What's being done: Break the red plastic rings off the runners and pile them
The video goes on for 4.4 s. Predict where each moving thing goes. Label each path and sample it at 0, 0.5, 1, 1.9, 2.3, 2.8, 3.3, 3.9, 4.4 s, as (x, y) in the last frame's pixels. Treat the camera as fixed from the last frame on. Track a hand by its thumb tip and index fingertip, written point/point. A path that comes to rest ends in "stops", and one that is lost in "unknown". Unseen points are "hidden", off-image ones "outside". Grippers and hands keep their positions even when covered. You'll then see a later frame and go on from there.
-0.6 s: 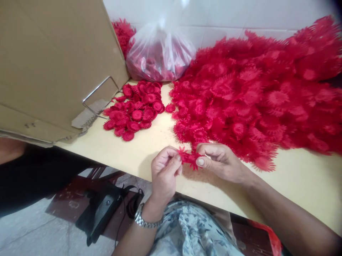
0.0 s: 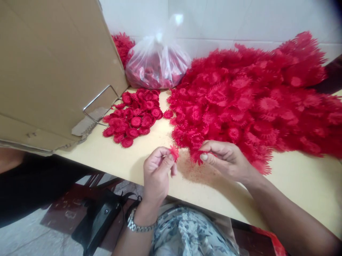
red spiky plastic flower piece: (198, 155) (196, 160) (193, 167) hidden hidden hidden hidden hidden hidden
left hand: (172, 153)/(168, 158) (186, 160)/(185, 165) (190, 168)/(190, 176) (181, 131)/(184, 128) (176, 139)/(181, 126) (173, 140)/(180, 137) (183, 142)/(190, 142) (171, 151)/(179, 150) (162, 153)/(170, 149)
right hand: (201, 156)/(203, 164) (196, 162)/(206, 168) (194, 173)/(201, 174) (208, 134)/(202, 123) (190, 154)/(180, 123) (188, 134)/(187, 138) (201, 73)/(206, 62) (202, 81)/(204, 60) (148, 124)/(148, 127)

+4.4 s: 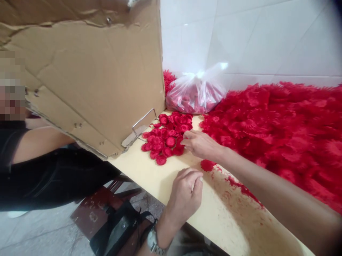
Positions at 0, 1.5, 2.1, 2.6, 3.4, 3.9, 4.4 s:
stack of red spiky plastic rings: (183, 140) hidden hidden hidden hidden hidden (238, 194)
left hand: (199, 179)/(207, 176) (194, 163)/(200, 186) (217, 169)/(226, 154) (212, 173)/(215, 147) (223, 174)/(250, 161) (226, 170)/(241, 157) (218, 163)/(243, 160)
right hand: (184, 145)/(183, 148) (240, 200)/(225, 196) (234, 178)/(216, 151) (237, 185)/(226, 149) (256, 168)/(238, 139) (249, 154)/(236, 131) (252, 195)/(242, 187)

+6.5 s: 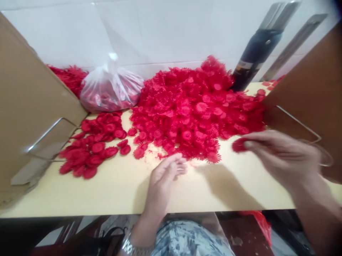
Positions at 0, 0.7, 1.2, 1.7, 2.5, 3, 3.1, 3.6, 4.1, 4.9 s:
stack of red spiky plastic rings: hidden hidden hidden hidden hidden (169, 161) (163, 161) (155, 159) (151, 163) (158, 167)
left hand: (174, 160)/(181, 156) (144, 153)/(153, 173) (118, 148)/(122, 133) (132, 151)/(160, 140) (131, 148)/(150, 136) (158, 157)/(159, 149) (163, 157)/(162, 150) (150, 157)/(147, 152) (150, 161)/(152, 153) (162, 169)/(161, 156)

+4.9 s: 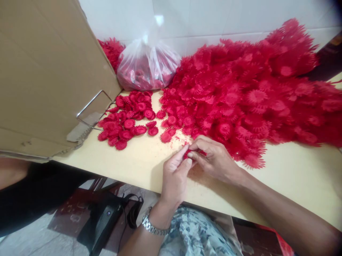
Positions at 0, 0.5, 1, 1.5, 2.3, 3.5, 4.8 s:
stack of red spiky plastic rings: (188, 154) (189, 155) (189, 157) (184, 159) (188, 167) (191, 164) (189, 158)
left hand: (193, 157)/(192, 144) (192, 158)/(196, 147) (189, 153)/(191, 149) (189, 157)/(188, 153) (188, 151)/(185, 168) (190, 149)/(191, 165) (191, 153)/(189, 159)
right hand: (191, 153)/(190, 156) (194, 149)/(189, 154) (189, 155)/(188, 155) (250, 108)/(243, 94) (188, 159)/(187, 154) (193, 159)/(197, 164) (252, 111)/(242, 102)

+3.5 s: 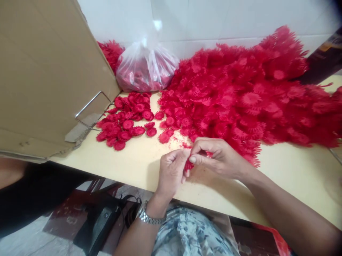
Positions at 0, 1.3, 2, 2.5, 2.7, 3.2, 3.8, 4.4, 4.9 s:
left hand: (187, 149)/(188, 165) (188, 153)/(187, 159) (180, 149)/(185, 164) (189, 159)/(188, 164) (188, 157)/(188, 161) (185, 153)/(181, 169) (186, 161)/(185, 167) (184, 152)/(179, 167) (176, 153)/(184, 167)
right hand: (190, 158)/(194, 164) (246, 112)/(237, 104) (187, 161)/(191, 162) (255, 107)/(249, 106) (253, 109)/(250, 94) (188, 166)/(192, 163) (233, 119)/(234, 125) (204, 144)/(204, 148) (185, 161)/(191, 170)

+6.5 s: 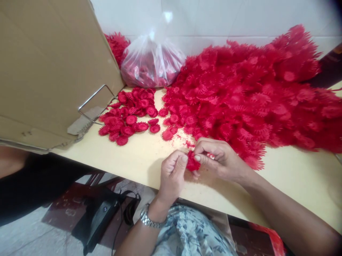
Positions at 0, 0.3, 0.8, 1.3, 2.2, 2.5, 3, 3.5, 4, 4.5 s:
stack of red spiky plastic rings: (192, 161) (191, 161) (191, 156) (193, 161) (194, 157) (193, 156) (192, 154) (196, 154) (193, 155) (191, 154)
left hand: (184, 155)/(188, 167) (183, 154)/(187, 167) (186, 150)/(190, 162) (186, 155)/(191, 167) (188, 152)/(192, 161) (187, 153)/(192, 163) (187, 154)/(187, 152) (196, 156)/(195, 149) (191, 151)/(189, 154) (188, 148)/(186, 151)
right hand: (195, 156)/(201, 163) (214, 135)/(217, 143) (193, 157)/(197, 157) (197, 154)/(203, 160) (193, 157)/(194, 149) (194, 156)/(199, 156) (194, 152)/(195, 156) (195, 146)/(200, 162) (193, 152)/(191, 154) (262, 88)/(250, 86)

